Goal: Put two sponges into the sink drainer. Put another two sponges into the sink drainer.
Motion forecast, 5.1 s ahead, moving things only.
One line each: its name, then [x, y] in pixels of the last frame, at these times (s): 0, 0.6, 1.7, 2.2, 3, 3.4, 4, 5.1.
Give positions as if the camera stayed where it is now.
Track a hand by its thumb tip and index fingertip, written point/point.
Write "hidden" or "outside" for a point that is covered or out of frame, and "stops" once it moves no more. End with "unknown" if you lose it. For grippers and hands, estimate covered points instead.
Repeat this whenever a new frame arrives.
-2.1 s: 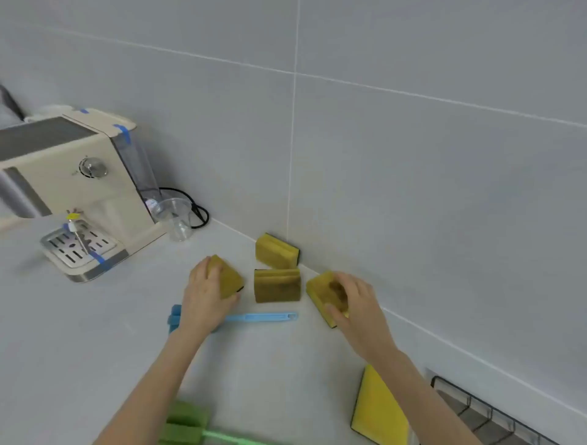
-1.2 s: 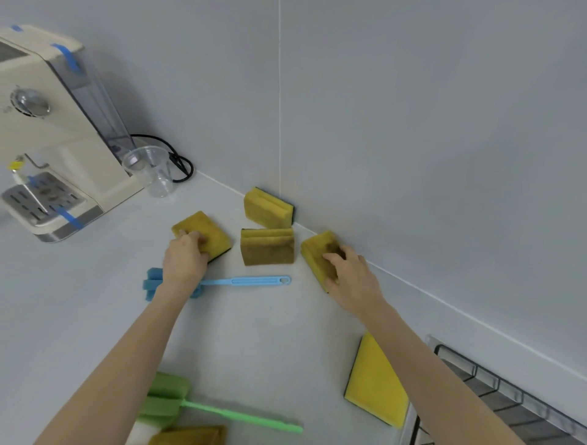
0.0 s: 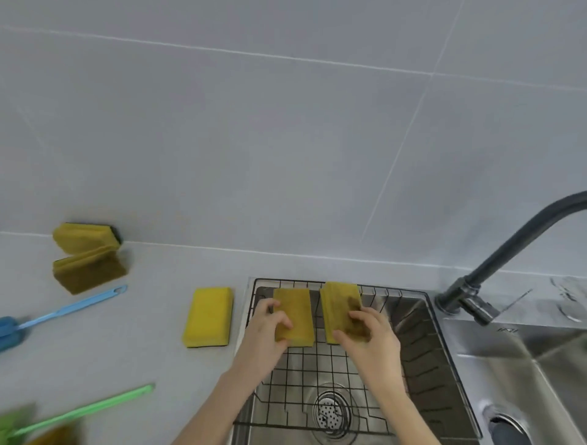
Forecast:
yellow sponge with dark stain: [342, 311] [327, 327] [320, 326] [321, 326] [319, 332] stops
brownish dirty sponge: [89, 270] [89, 270] [89, 270] [89, 270] [89, 270] [74, 272] [130, 255] [141, 266]
left hand: [289, 338]/[294, 328] [286, 341]/[291, 332] [298, 358]/[291, 328] [296, 351]/[292, 332] [77, 343]/[57, 297] [84, 345]/[87, 311] stops
right hand: [335, 334]/[347, 315] [314, 346]/[329, 329] [309, 345]/[320, 329] [320, 339]/[325, 320] [112, 301]/[114, 280] [79, 272]/[73, 253] [132, 248]/[147, 247] [97, 251]/[94, 238]

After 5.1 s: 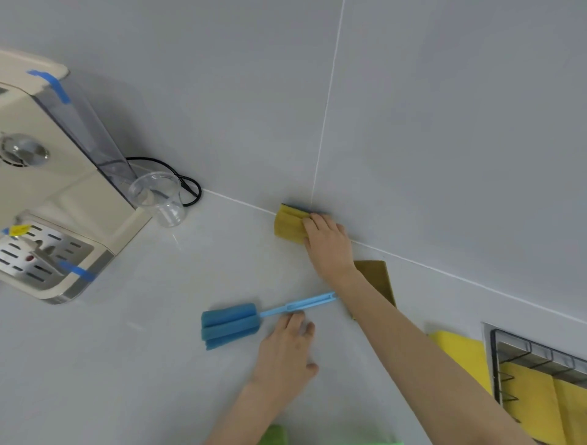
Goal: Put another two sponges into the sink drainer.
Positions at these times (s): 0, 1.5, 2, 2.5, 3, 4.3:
brownish dirty sponge: [375, 283] [365, 290] [378, 292] [579, 401] outside outside
yellow sponge: [295, 225] [303, 271] [329, 272] [531, 394] [583, 419] [545, 400]
bright yellow sponge: [464, 360] [464, 360] [464, 360] [464, 360] [464, 360] [466, 378]
left hand: [319, 356]/[315, 313] [309, 297]/[311, 257] [331, 296]/[334, 258] outside/[555, 386] outside outside
right hand: [312, 242]/[308, 226] [374, 324]/[361, 260] [383, 320]/[377, 272] [577, 444]/[574, 371] outside [490, 427]/[481, 364]

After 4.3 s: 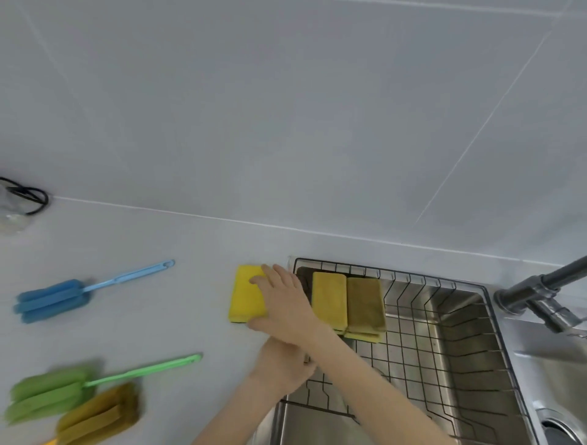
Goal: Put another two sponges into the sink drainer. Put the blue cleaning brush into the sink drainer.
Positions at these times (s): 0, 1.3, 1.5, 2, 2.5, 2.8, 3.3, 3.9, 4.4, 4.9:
bright yellow sponge: [249, 294] [405, 317] [395, 317] [388, 316] [392, 316] stops
blue cleaning brush: [94, 287] [94, 287] [94, 287] [94, 287] [94, 287] [94, 287] [94, 287] [93, 291] [177, 305] [355, 362]
left hand: [312, 349]/[310, 332] [328, 361]/[301, 312] [327, 360]/[301, 312] [326, 358]/[301, 310] [320, 361]/[303, 313] [271, 372]/[272, 336] [37, 317]/[33, 287] [36, 309]/[45, 289] [122, 321]/[128, 298] [316, 360]/[324, 335]
right hand: [252, 321]/[253, 279] [405, 346]/[406, 302] [395, 343]/[395, 300] [384, 343]/[388, 301] [388, 332]/[389, 297] [300, 329]/[294, 310] [133, 292]/[128, 286] [144, 287]/[139, 282] [239, 327]/[226, 306] [418, 411]/[405, 379]

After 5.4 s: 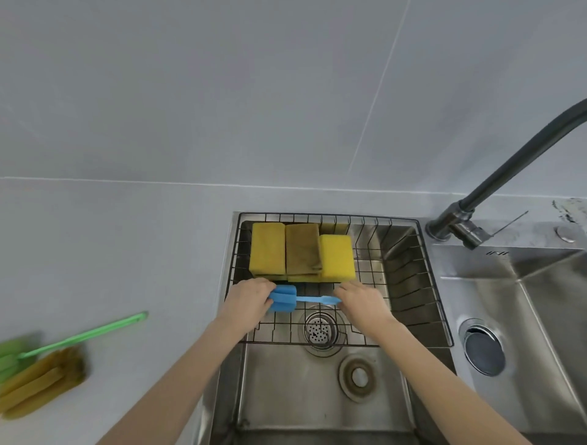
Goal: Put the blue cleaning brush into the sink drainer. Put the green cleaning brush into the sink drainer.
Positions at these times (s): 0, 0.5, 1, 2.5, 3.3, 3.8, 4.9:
green cleaning brush: [50, 347] [50, 347] [50, 347] [72, 316] [300, 291] [346, 248] [340, 287]
left hand: [276, 296]/[278, 281] [274, 301]/[276, 288] [269, 303]/[273, 270] outside [252, 299]/[261, 271] [306, 314]/[313, 303] [288, 294]/[292, 297]
right hand: [341, 302]/[336, 294] [334, 301]/[329, 293] [293, 295]/[293, 262] [117, 302]/[115, 302] [340, 298]/[331, 290] [315, 294]/[310, 287] [377, 311]/[371, 288]

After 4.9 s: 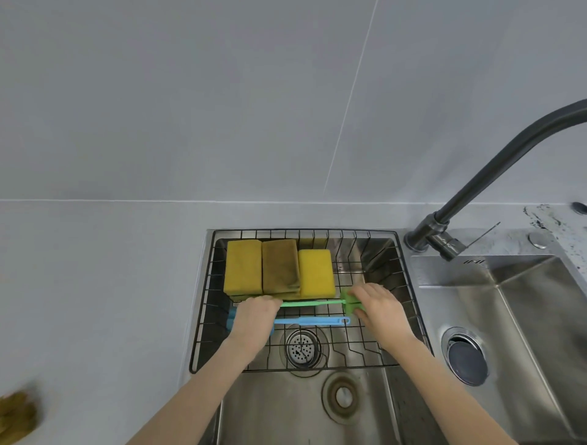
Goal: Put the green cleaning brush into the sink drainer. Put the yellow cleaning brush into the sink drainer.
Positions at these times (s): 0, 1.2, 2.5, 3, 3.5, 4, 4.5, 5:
green cleaning brush: [321, 303] [337, 300] stops
yellow cleaning brush with orange handle: [13, 418] [13, 418] [1, 409] [177, 355] [297, 319] [301, 267] [279, 277] [304, 285]
left hand: [266, 314]/[270, 317] [182, 337]/[182, 303] outside [140, 370]/[151, 362] [278, 319]/[279, 322] [294, 293]/[300, 287] [299, 303]/[303, 297] [293, 286]/[298, 279]
right hand: [358, 328]/[352, 304] [223, 328]/[228, 298] [1, 421]/outside [199, 372]/[193, 334] [332, 344]/[330, 307] [353, 289]/[389, 237] [317, 317]/[303, 304] [362, 292]/[368, 263]

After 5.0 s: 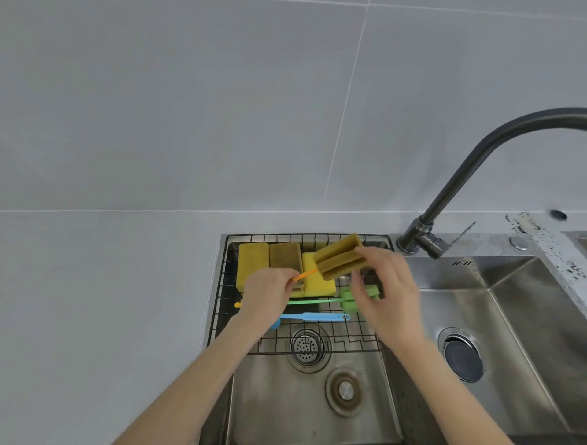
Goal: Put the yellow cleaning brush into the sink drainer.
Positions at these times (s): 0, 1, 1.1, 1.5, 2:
yellow cleaning brush with orange handle: [306, 273] [325, 326] [325, 329] [325, 330] [318, 333]
left hand: [297, 275]/[302, 270] [286, 318]/[287, 323] [285, 323]/[287, 328] [289, 326]/[287, 325] [283, 331]/[290, 305]
right hand: [354, 270]/[358, 247] [359, 332]/[351, 319] [358, 331]/[349, 320] [355, 327]/[347, 317] [324, 325]/[322, 305]

